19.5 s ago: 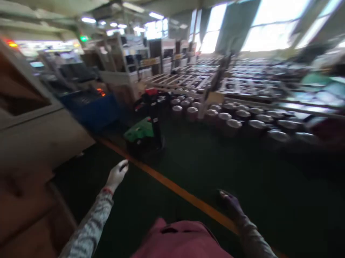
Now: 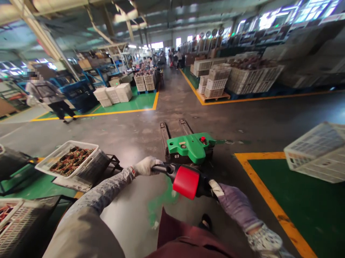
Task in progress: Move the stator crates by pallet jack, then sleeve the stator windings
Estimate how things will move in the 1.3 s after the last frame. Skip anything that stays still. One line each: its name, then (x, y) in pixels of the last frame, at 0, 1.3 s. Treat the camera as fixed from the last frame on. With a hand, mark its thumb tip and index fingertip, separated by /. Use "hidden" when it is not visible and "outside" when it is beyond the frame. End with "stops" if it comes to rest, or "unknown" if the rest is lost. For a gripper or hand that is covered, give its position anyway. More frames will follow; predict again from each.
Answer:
green electric pallet jack: (189, 149) (198, 109)
left hand: (158, 173)/(163, 168) (191, 130)/(193, 128)

